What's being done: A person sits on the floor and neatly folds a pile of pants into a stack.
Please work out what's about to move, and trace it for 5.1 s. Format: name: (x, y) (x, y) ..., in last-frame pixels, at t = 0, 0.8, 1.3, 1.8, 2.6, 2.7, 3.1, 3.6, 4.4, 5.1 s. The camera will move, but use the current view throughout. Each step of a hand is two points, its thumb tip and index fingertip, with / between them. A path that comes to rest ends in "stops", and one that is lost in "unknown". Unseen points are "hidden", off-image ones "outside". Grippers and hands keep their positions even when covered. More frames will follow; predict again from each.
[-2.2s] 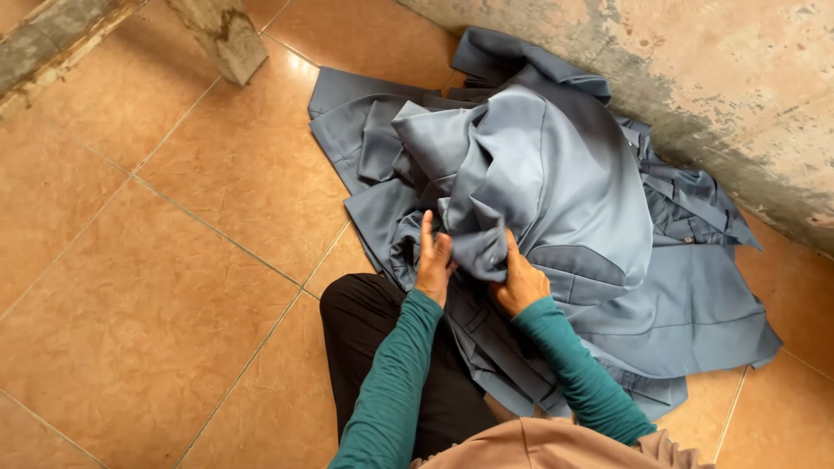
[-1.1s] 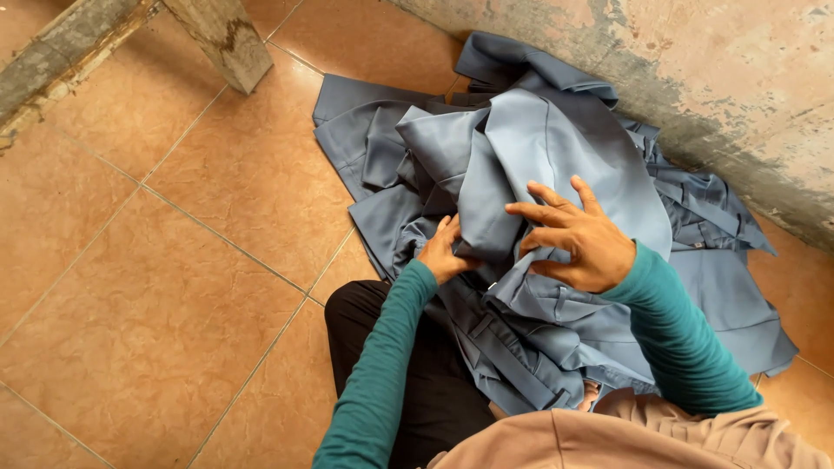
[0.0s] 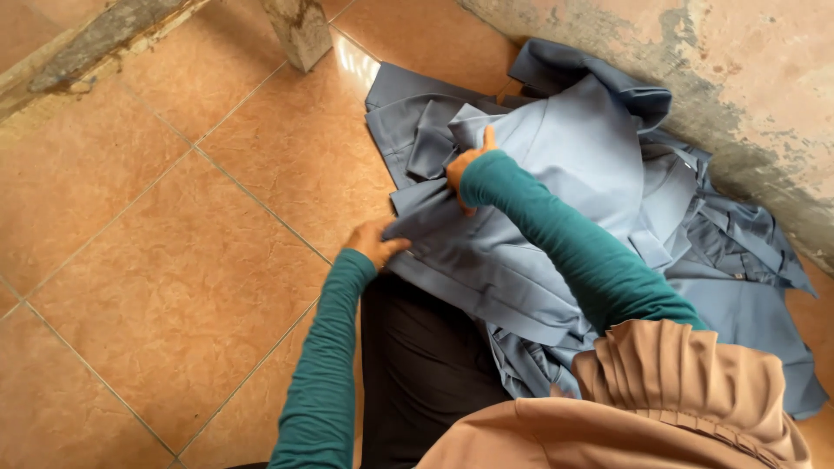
blue-gray pants: (534, 215) (327, 218) (311, 239) (233, 317) (215, 349) (195, 347) (143, 348) (152, 364) (110, 363) (143, 366)
left hand: (411, 244)/(404, 227) (197, 313)/(204, 312) (268, 314)/(266, 310) (124, 406)/(126, 412) (206, 395)/(207, 379) (185, 398)/(185, 382) (121, 406)/(124, 391) (187, 358)/(246, 324) (53, 428)/(84, 389) outside
right hand: (466, 203)/(454, 185) (328, 269)/(332, 272) (299, 303)/(304, 299) (270, 323)/(274, 317) (286, 332)/(282, 330) (274, 320)/(269, 316) (234, 299)/(224, 307) (258, 328)/(247, 332) (257, 316)/(261, 318) (300, 295)/(285, 280)

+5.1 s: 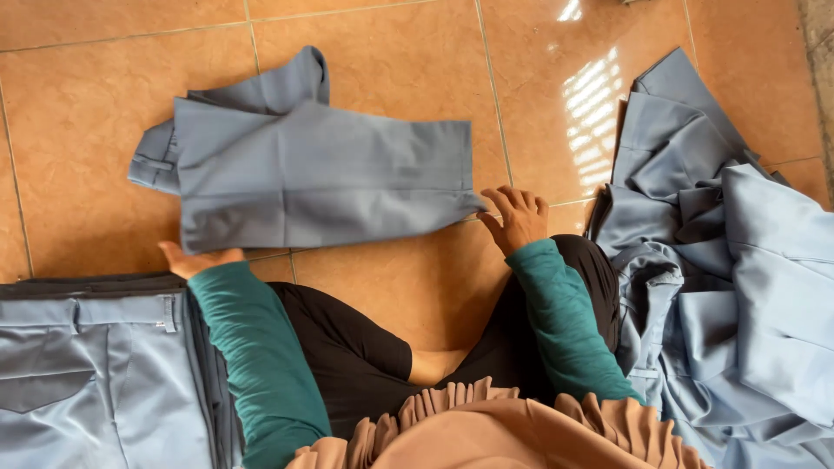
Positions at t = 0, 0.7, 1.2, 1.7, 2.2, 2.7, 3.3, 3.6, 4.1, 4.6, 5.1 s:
blue-gray pants: (313, 169) (312, 170) (326, 150) (287, 144) (336, 180) (328, 181) (331, 173) (329, 173) (333, 174) (342, 184) (329, 182)
left hand: (168, 257)/(187, 238) (264, 227)/(268, 241) (281, 187)/(296, 196) (136, 168)/(146, 174) (307, 234)/(307, 248) (434, 225)/(433, 221) (376, 241)/(357, 246) (350, 220)/(340, 234) (376, 215)/(381, 208) (431, 197)/(426, 172) (386, 151)/(370, 121)
right hand: (485, 213)/(486, 192) (466, 200)/(474, 191) (544, 152)/(554, 127) (529, 143)/(534, 114) (522, 197)/(525, 189) (508, 123)/(505, 96) (506, 186)/(512, 175) (513, 186)/(519, 177) (512, 194)/(521, 192) (439, 187)/(443, 161) (479, 162)/(484, 128)

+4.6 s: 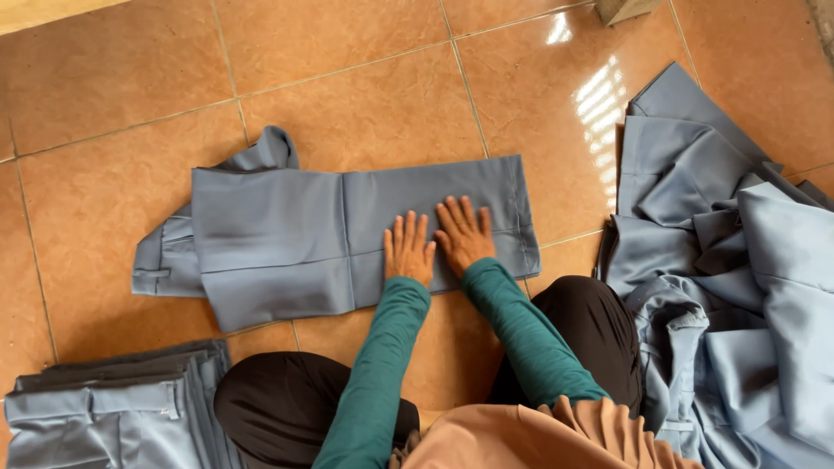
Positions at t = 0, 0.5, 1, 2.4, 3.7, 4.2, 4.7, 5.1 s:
blue-gray pants: (341, 237) (329, 235) (329, 235) (329, 235) (429, 227) (418, 222) (374, 218) (366, 218)
left hand: (431, 243)/(423, 218) (380, 202)/(361, 175) (367, 191)/(354, 167) (374, 261)/(356, 238) (505, 223)/(494, 205) (474, 199)/(480, 201) (387, 230)/(373, 231) (449, 249)/(441, 219)
right hand: (437, 232)/(439, 205) (476, 202)/(477, 169) (469, 197)/(480, 170) (482, 222)/(494, 196) (609, 256)/(602, 210) (568, 236)/(576, 194) (435, 251)/(438, 221) (436, 238)/(436, 214)

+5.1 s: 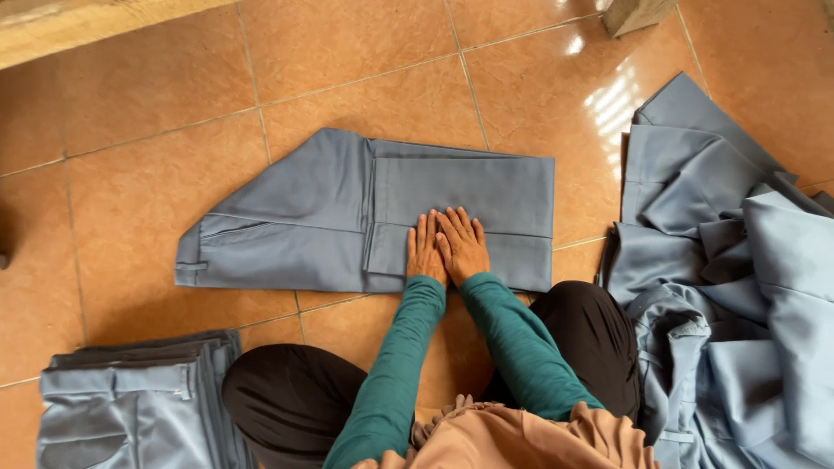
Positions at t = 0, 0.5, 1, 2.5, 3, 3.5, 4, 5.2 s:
blue-gray pants: (378, 219) (378, 219) (378, 219) (425, 225) (441, 232) (433, 231) (408, 218) (388, 228)
left hand: (451, 248)/(444, 219) (404, 207)/(389, 182) (388, 210)/(377, 188) (302, 263)/(282, 262) (348, 267)/(330, 259) (323, 256)/(297, 234) (271, 243)/(230, 230) (440, 243)/(425, 215)
right hand: (438, 236)/(438, 214) (478, 200)/(486, 174) (492, 188)/(500, 164) (368, 273)/(365, 244) (409, 268)/(406, 250) (404, 272)/(399, 242) (420, 257)/(409, 252) (508, 209)/(522, 188)

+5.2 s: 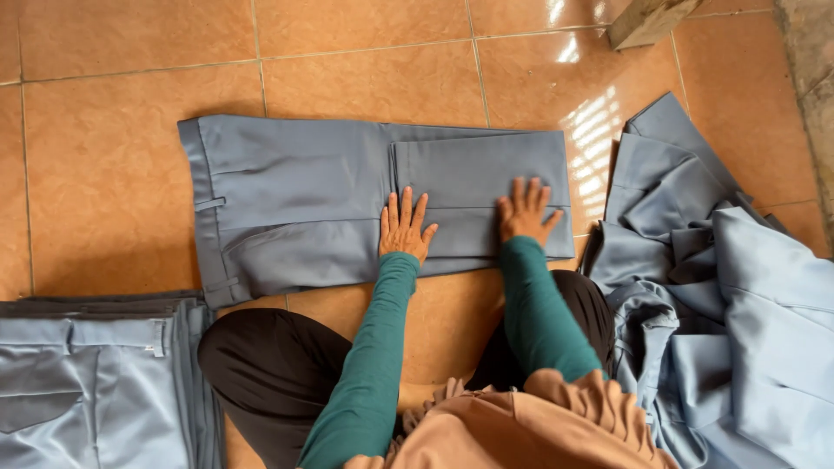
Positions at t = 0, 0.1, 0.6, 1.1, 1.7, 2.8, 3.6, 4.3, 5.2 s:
blue-gray pants: (384, 202) (384, 202) (386, 201) (427, 237) (396, 214) (396, 212) (417, 209) (402, 212) (402, 212)
left hand: (435, 224)/(424, 195) (433, 226)/(420, 197) (434, 262)/(410, 230) (482, 288)/(463, 249) (478, 303)/(483, 302) (323, 262)/(312, 262) (352, 262)/(345, 264) (391, 248)/(384, 221) (380, 258)/(370, 228)
right hand: (503, 198)/(518, 180) (526, 189)/(544, 175) (547, 206)/(562, 208) (602, 173)/(629, 167) (435, 262)/(443, 236) (463, 273)/(455, 235) (492, 248)/(485, 208) (410, 246)/(403, 224) (403, 195)/(404, 164)

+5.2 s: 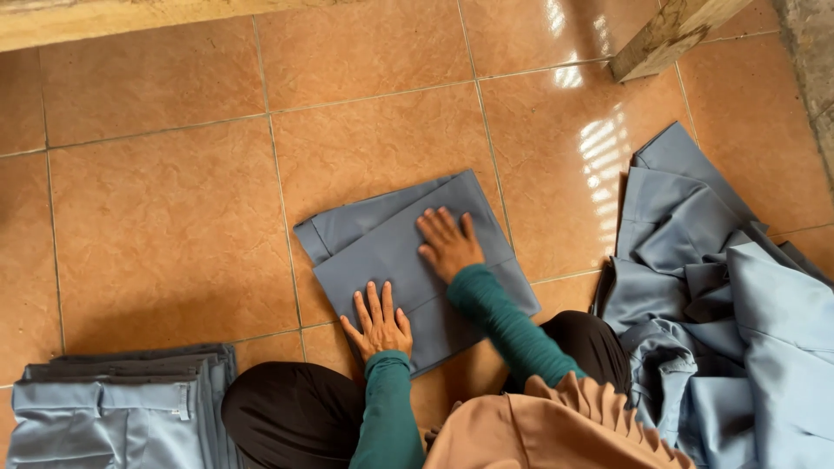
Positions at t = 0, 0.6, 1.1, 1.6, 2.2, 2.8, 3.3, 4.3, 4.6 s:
blue-gray pants: (417, 267) (417, 267) (417, 267) (417, 267) (417, 267) (418, 278) (388, 323) (408, 259) (418, 265)
left hand: (398, 312)/(387, 284) (398, 311)/(389, 282) (399, 309)/(391, 281) (401, 309)/(392, 281) (397, 312)/(387, 288) (382, 322)/(349, 321) (344, 371)/(342, 354) (365, 316)/(349, 318) (368, 364)/(315, 371)
right hand: (418, 247)/(417, 218) (386, 261)/(387, 230) (397, 268)/(404, 238) (470, 267)/(484, 244) (498, 276)/(519, 257) (489, 330)/(494, 286) (476, 343)/(445, 316) (465, 328)/(468, 303) (488, 326)/(494, 296)

